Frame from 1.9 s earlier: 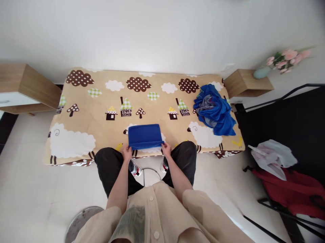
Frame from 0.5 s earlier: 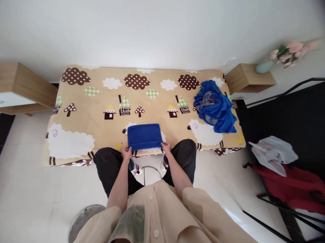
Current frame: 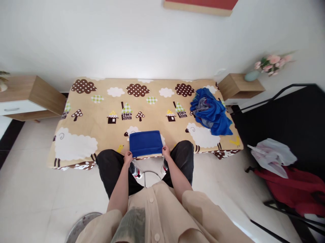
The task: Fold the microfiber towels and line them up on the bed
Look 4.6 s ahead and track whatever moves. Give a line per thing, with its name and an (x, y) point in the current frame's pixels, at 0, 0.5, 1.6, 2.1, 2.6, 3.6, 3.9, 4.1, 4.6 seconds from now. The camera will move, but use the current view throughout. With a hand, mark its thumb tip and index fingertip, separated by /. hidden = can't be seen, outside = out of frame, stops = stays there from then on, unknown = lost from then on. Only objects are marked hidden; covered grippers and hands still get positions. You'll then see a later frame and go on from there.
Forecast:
left hand: (132, 154)/(132, 152) (135, 156)/(132, 151) (132, 148)/(133, 151) (131, 149)/(131, 151) (133, 149)/(131, 150) (132, 148)/(132, 144) (130, 144)/(131, 145) (131, 144)/(131, 147) (133, 148)/(133, 151)

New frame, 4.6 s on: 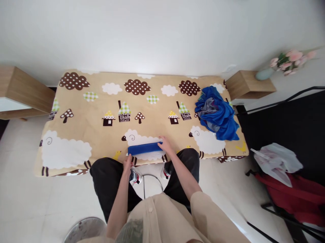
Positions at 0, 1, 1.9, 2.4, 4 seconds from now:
blue microfiber towel: (145, 148) (119, 133) (88, 135) (93, 131) (93, 131)
left hand: (131, 155)/(132, 158) (110, 136)/(112, 131) (68, 142)/(72, 136) (56, 147)/(29, 146) (122, 157)/(118, 151)

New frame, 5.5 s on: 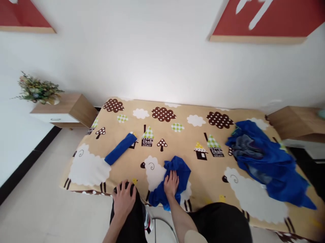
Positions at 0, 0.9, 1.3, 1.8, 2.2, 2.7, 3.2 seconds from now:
blue microfiber towel: (121, 148) (113, 147) (112, 144) stops
blue microfiber towel: (172, 181) (173, 179) (173, 179) (172, 187) outside outside outside
left hand: (132, 186)/(132, 182) (118, 136)/(113, 131) (130, 149)/(128, 143) (155, 222)/(160, 212) outside outside outside
right hand: (167, 177)/(168, 170) (168, 176)/(170, 170) (169, 175)/(171, 169) (180, 185)/(178, 183) outside outside outside

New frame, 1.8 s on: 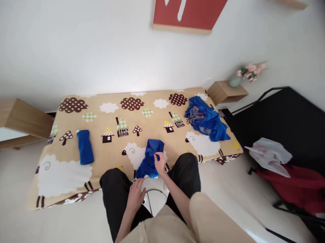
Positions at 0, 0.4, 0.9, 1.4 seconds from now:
blue microfiber towel: (151, 159) (159, 190) (162, 205) (171, 212)
left hand: (143, 187)/(145, 179) (160, 206)/(165, 200) (152, 223)/(157, 211) (155, 221)/(154, 205)
right hand: (156, 155)/(155, 154) (166, 209)/(164, 203) (174, 210)/(168, 208) (187, 222)/(192, 220)

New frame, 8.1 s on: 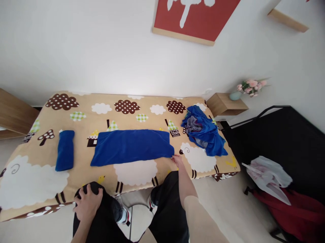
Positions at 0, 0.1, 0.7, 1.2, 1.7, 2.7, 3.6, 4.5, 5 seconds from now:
left hand: (99, 186)/(89, 185) (100, 186)/(90, 185) (98, 190)/(89, 187) (90, 172)/(84, 170) (91, 168)/(91, 170) (136, 166)/(135, 167) (137, 166)/(137, 166) stops

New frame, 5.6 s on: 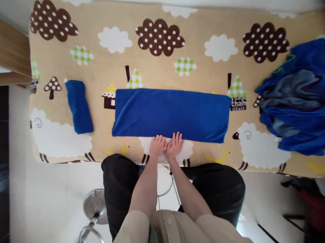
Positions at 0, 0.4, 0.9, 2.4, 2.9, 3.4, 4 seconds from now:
left hand: (165, 142)/(165, 142) (156, 141)/(160, 144) (119, 87)/(115, 84) (169, 110)/(168, 100) (128, 94)/(120, 87) (162, 138)/(160, 128) (161, 139)/(161, 128)
right hand: (172, 142)/(174, 133) (169, 141)/(172, 132) (170, 141)/(173, 132) (170, 141)/(173, 132) (170, 141)/(173, 132) (169, 140)/(172, 131) (177, 120)/(178, 112)

